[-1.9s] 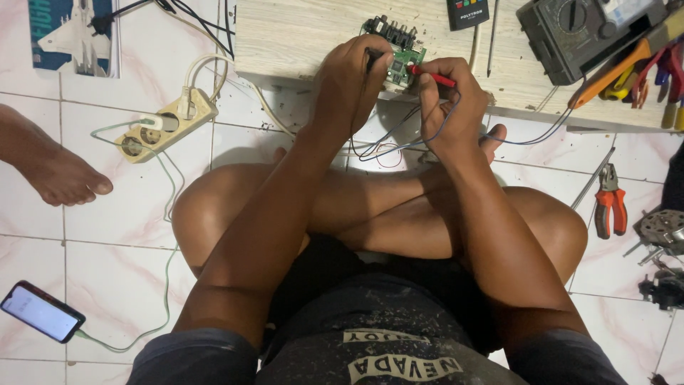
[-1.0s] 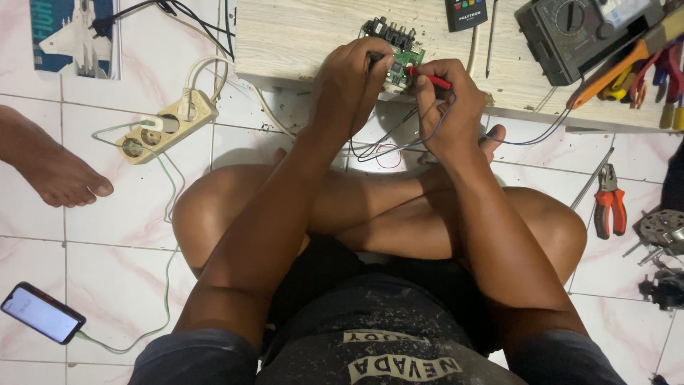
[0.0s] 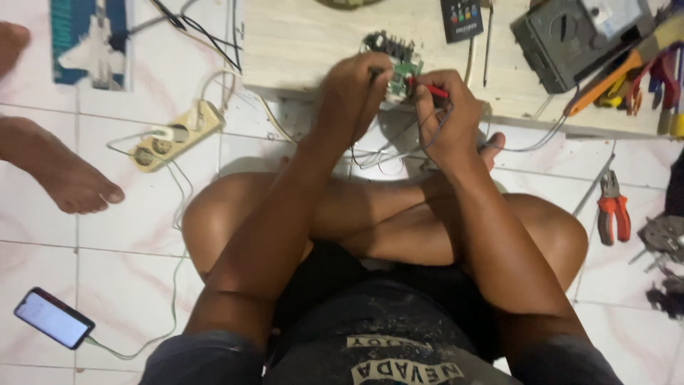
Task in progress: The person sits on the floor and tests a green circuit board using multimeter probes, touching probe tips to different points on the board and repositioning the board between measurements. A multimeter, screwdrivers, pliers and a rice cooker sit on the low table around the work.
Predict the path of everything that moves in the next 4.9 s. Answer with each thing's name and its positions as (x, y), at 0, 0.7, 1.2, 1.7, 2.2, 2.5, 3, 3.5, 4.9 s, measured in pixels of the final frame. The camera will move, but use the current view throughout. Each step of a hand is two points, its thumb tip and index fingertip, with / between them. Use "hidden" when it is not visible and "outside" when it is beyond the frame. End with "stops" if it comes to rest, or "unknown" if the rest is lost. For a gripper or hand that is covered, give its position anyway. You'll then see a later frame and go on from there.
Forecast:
red multimeter probe: (430, 89) (425, 82) (422, 77) (438, 94) (440, 90) (445, 109) (442, 102) (447, 72) (429, 101)
black multimeter probe: (376, 73) (387, 91) (381, 96) (379, 86) (377, 79) (364, 92) (356, 76) (354, 47) (339, 69)
left hand: (386, 70)/(390, 70) (408, 90)/(407, 81) (398, 100)/(397, 93) (385, 70)/(382, 86) (396, 75)/(393, 62) (382, 94)/(380, 83) (369, 76)/(373, 64) (371, 47)/(373, 39) (356, 65)/(356, 58)
right hand: (423, 86)/(421, 83) (419, 80)/(414, 72) (415, 77)/(410, 71) (423, 85)/(429, 86) (427, 90)/(427, 82) (433, 109)/(431, 102) (430, 104)/(429, 97) (435, 72)/(433, 65) (407, 115)/(416, 89)

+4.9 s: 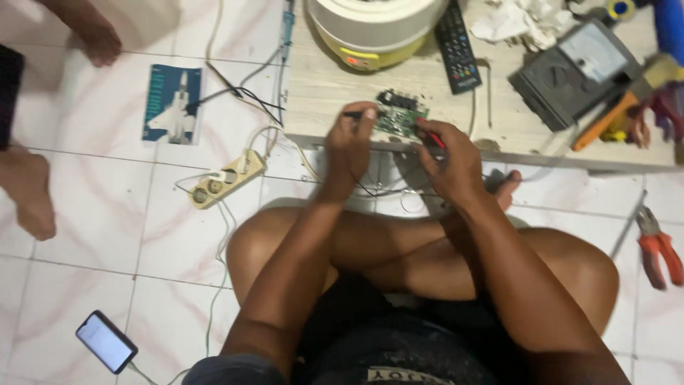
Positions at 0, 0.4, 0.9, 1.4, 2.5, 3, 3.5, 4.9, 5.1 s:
red multimeter probe: (432, 136) (444, 123) (425, 142) (417, 147) stops
black multimeter probe: (357, 114) (367, 112) (364, 113) (366, 122) (373, 124) stops
left hand: (370, 111)/(371, 106) (383, 111)/(387, 109) (375, 113)/(382, 109) (381, 122)/(381, 124) (386, 123)/(384, 122) (385, 124)/(382, 122) (387, 121)/(383, 120) (383, 123)/(381, 125) (383, 125)/(381, 125)
right hand: (414, 148)/(420, 126) (426, 128)/(434, 111) (420, 141)/(411, 135) (410, 147)/(406, 141) (411, 147)/(406, 141) (412, 146)/(406, 138) stops

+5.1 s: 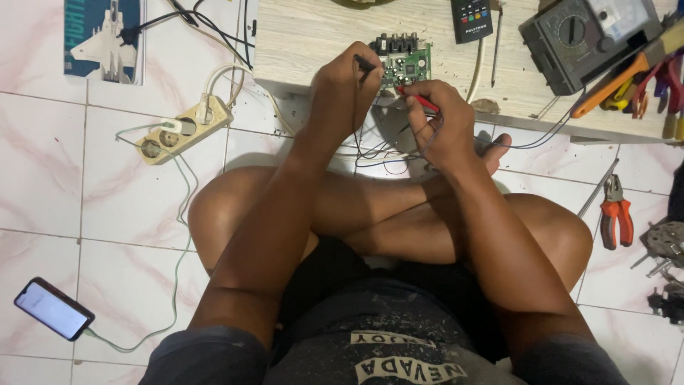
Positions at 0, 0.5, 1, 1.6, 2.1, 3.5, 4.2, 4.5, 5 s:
red multimeter probe: (420, 99) (420, 100) (412, 102) (423, 98) (436, 84) (420, 91) stops
right hand: (414, 97)/(407, 93) (415, 98)/(410, 92) (407, 102)/(400, 95) (415, 97)/(411, 90) (430, 80)/(425, 76) (416, 90)/(412, 79) stops

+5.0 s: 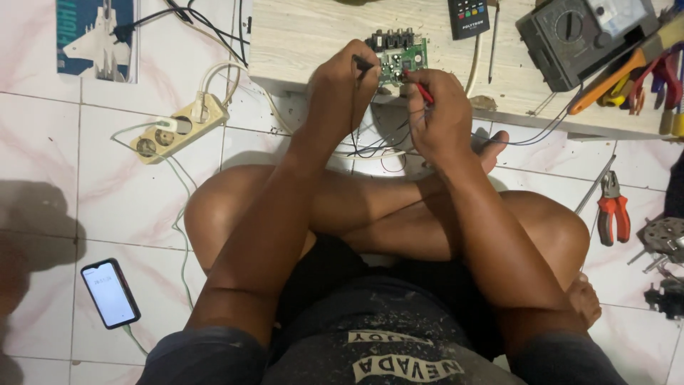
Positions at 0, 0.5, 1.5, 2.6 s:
right hand: (416, 87)/(411, 79) (417, 87)/(413, 76) (408, 96)/(401, 90) (406, 98)/(401, 90)

